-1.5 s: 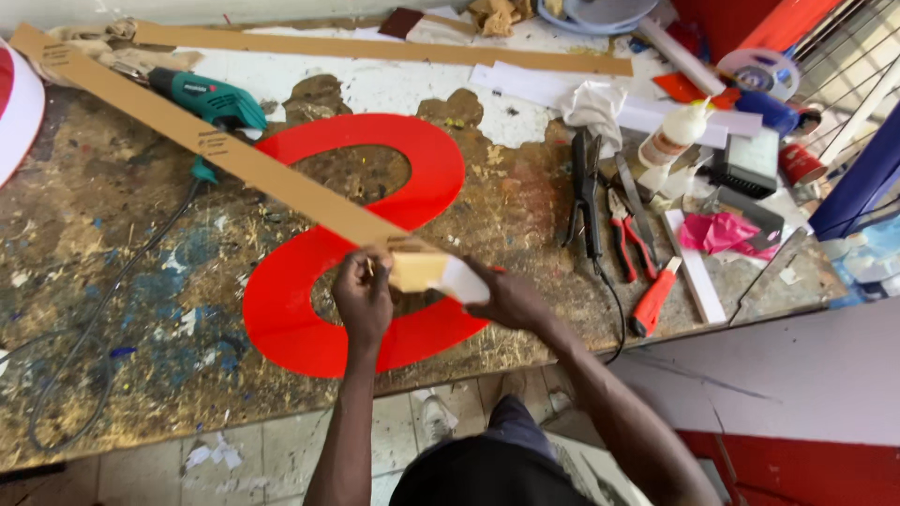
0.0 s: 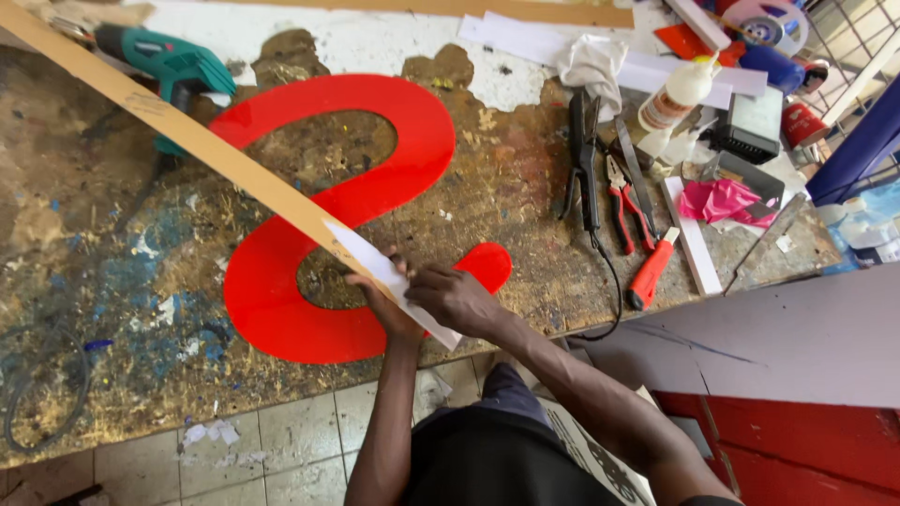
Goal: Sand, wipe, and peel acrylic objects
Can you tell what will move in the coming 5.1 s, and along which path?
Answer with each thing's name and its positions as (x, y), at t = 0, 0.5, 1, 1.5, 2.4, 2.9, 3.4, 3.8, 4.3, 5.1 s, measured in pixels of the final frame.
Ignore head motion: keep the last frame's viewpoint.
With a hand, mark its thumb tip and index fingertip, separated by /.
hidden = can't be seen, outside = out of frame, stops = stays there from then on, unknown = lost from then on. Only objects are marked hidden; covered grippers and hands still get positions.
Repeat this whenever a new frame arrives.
long white acrylic strip with brown backing paper: (228, 162) (220, 165) (217, 163) (220, 163) (221, 168) (215, 167) (231, 164) (242, 171) (252, 174) (254, 171)
left hand: (343, 279)/(391, 243) (350, 273)/(395, 237) (350, 272)/(385, 244) (354, 273)/(382, 250) (348, 281)/(373, 246) (355, 278)/(375, 260) (391, 264)/(407, 246) (407, 271)/(414, 253) (424, 268)/(406, 241) (396, 259)/(347, 230)
right hand: (407, 304)/(409, 303) (393, 311)/(403, 314) (390, 310)/(397, 309) (393, 313)/(401, 314) (381, 240)/(390, 235) (352, 295)/(344, 273) (386, 268)/(380, 263) (393, 173)/(378, 174) (382, 264)/(375, 258) (386, 245)/(377, 240)

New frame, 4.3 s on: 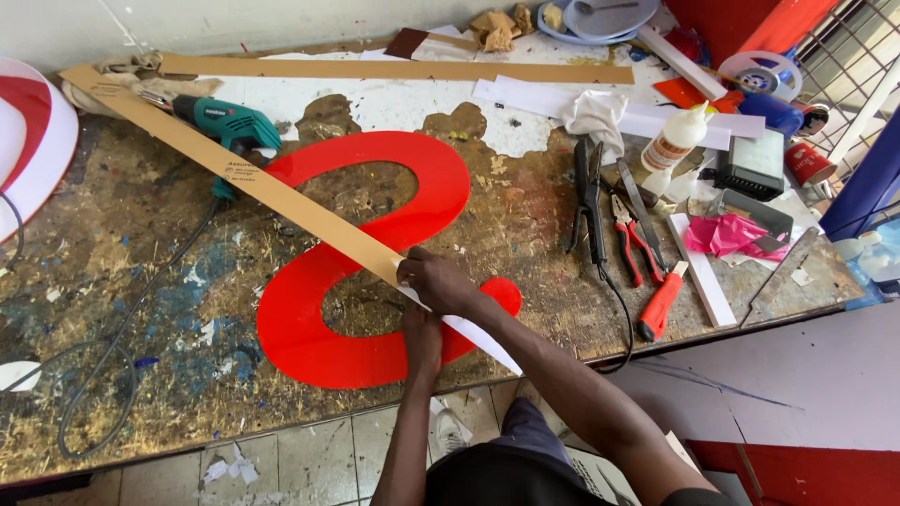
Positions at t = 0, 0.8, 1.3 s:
long white acrylic strip with brown backing paper: (291, 205) (293, 201) (322, 225)
left hand: (438, 291)/(423, 267) (411, 279)/(369, 253) (439, 277)/(435, 279)
right hand: (399, 285)/(393, 280) (403, 267)/(395, 262) (479, 281)/(468, 273)

